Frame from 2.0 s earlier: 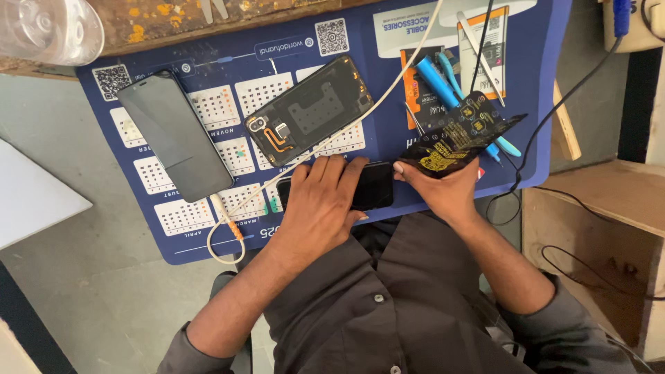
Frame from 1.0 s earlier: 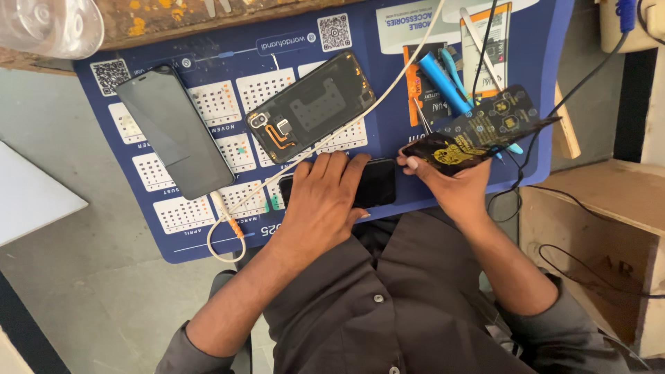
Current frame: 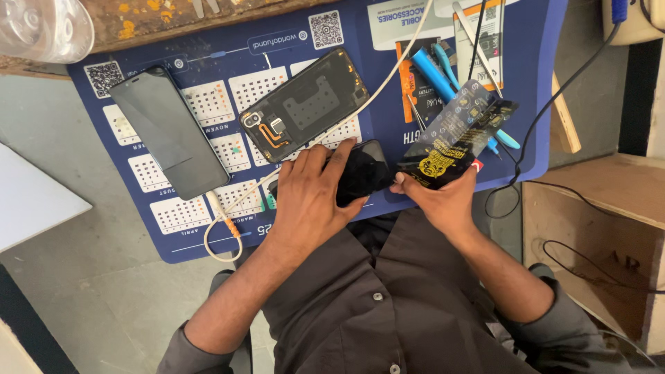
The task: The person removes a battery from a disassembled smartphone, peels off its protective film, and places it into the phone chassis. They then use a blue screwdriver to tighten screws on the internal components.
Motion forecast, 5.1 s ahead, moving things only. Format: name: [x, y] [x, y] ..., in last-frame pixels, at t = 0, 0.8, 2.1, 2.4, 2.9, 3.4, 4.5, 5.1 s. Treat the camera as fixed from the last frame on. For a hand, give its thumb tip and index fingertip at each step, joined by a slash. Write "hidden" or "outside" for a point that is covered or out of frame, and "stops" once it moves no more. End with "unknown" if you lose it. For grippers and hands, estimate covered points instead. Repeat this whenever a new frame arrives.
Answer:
black plastic sheet with gold print: [457, 140] [454, 136] [443, 118] [456, 119] [454, 109] stops
left hand: [363, 204]/[351, 140] [361, 211]/[361, 148] stops
right hand: [403, 174]/[410, 167] [394, 156]/[408, 142] [387, 150]/[399, 143] [395, 145]/[403, 139] [396, 150]/[405, 143] stops

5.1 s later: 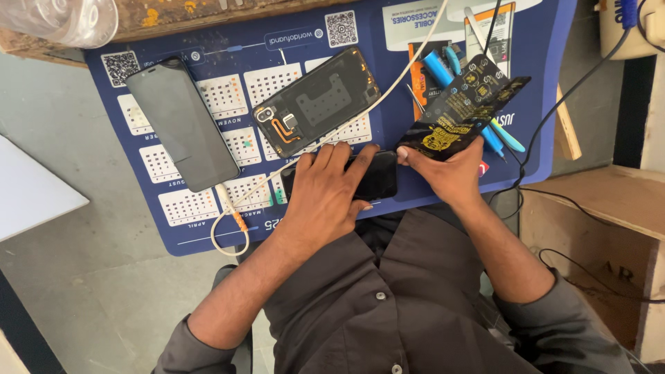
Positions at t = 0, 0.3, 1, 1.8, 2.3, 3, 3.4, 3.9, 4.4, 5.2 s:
black plastic sheet with gold print: [460, 113] [461, 114] [459, 112] [440, 105] [440, 98] [428, 95] [427, 100] [418, 117] [389, 116] [393, 123]
right hand: [403, 147]/[410, 144] [402, 147]/[409, 144] [401, 147]/[412, 141] [398, 148]/[410, 131] [401, 146]/[412, 136] [397, 149]/[408, 124] [403, 159]/[410, 133] [414, 149]/[437, 91] [398, 149]/[397, 93] [402, 161]/[401, 98]

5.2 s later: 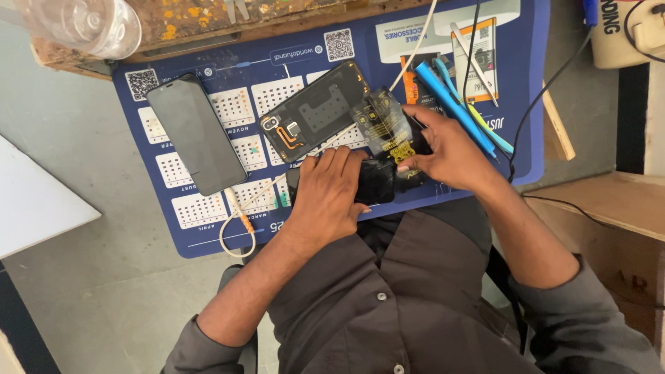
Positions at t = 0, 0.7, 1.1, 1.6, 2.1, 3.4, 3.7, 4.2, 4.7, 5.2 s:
black smartphone with lifting screen: [341, 183] [342, 183] [342, 184] [343, 183] [355, 176] [377, 149] [375, 151] [369, 146] stops
black plastic sheet with gold print: [390, 132] [402, 149] [407, 157] [412, 166] [432, 146] [406, 122] [391, 120] [375, 134] [381, 131] [384, 134]
left hand: [366, 212]/[363, 156] [366, 213]/[363, 159] [366, 213]/[363, 160] [366, 212]/[364, 159] [387, 202]/[369, 152] [366, 141]/[357, 115] [353, 140]/[348, 122] [343, 148]/[337, 137] [335, 145]/[329, 129] [334, 147]/[325, 138]
right hand: [399, 167]/[396, 109] [403, 183]/[409, 127] [403, 191]/[410, 137] [401, 195]/[418, 146] [420, 180]/[445, 110] [426, 159]/[456, 153] [431, 153]/[443, 136] [438, 144]/[456, 120] [431, 160]/[457, 155] [429, 159]/[447, 153]

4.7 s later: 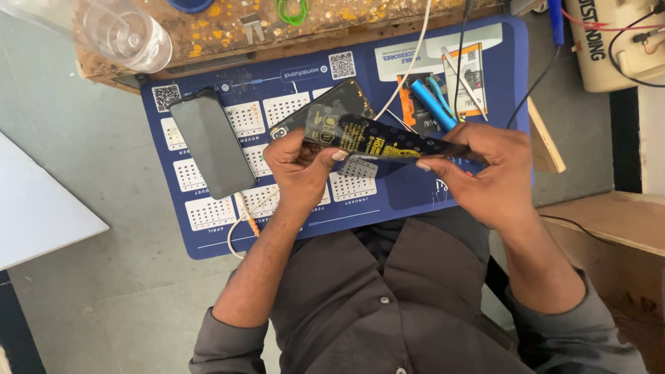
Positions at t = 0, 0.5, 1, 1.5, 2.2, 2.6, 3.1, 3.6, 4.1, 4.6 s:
black plastic sheet with gold print: [380, 138] [382, 141] [378, 138] [378, 140] [378, 147] [382, 149] [384, 150] [381, 148] [374, 154] [375, 158]
left hand: [340, 150]/[334, 137] [340, 151]/[331, 146] [338, 156]/[335, 144] [342, 157]/[339, 150] [343, 163]/[341, 158] [343, 164]/[342, 154] [346, 162]/[339, 150] [342, 163]/[340, 154] [347, 167]/[344, 163] [346, 170]/[343, 165]
right hand: [424, 162]/[446, 157] [422, 162]/[438, 156] [428, 150]/[438, 143] [429, 146]/[444, 143] [423, 152]/[437, 148] [425, 160]/[440, 162] [424, 166]/[430, 159] [417, 163]/[428, 156] [426, 152]/[445, 143] [427, 155]/[443, 153]

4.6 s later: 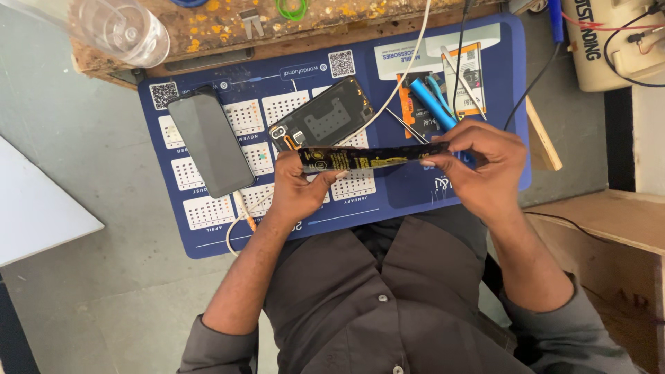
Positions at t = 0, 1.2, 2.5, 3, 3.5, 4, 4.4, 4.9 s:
black plastic sheet with gold print: [373, 158] [375, 159] [372, 167] [374, 168] stops
left hand: [344, 170]/[341, 165] [341, 168]/[337, 160] [344, 175]/[352, 157] [345, 171]/[347, 164] [343, 173]/[350, 166] stops
right hand: [426, 155]/[442, 153] [413, 166]/[422, 163] [419, 165]/[428, 164] [412, 174]/[424, 170] [418, 169]/[424, 166] [423, 167]/[435, 166] [420, 170]/[434, 168] [415, 173]/[421, 168]

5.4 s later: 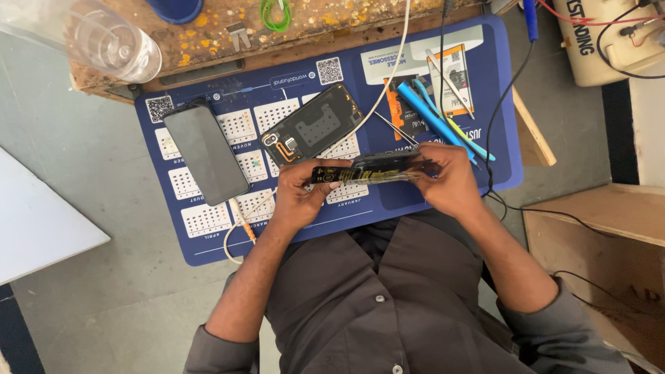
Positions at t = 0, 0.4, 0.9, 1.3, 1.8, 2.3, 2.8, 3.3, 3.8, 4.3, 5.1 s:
black smartphone with lifting screen: [368, 162] [369, 163] [367, 163] [367, 165] [369, 169] stops
black plastic sheet with gold print: [369, 175] [370, 177] [365, 177] [365, 180] [364, 185] [365, 183] [364, 183] [365, 185] stops
left hand: [343, 180]/[346, 167] [338, 179]/[346, 166] [333, 184]/[345, 167] [335, 188]/[346, 172] [332, 191]/[347, 172] [341, 187]/[348, 172] stops

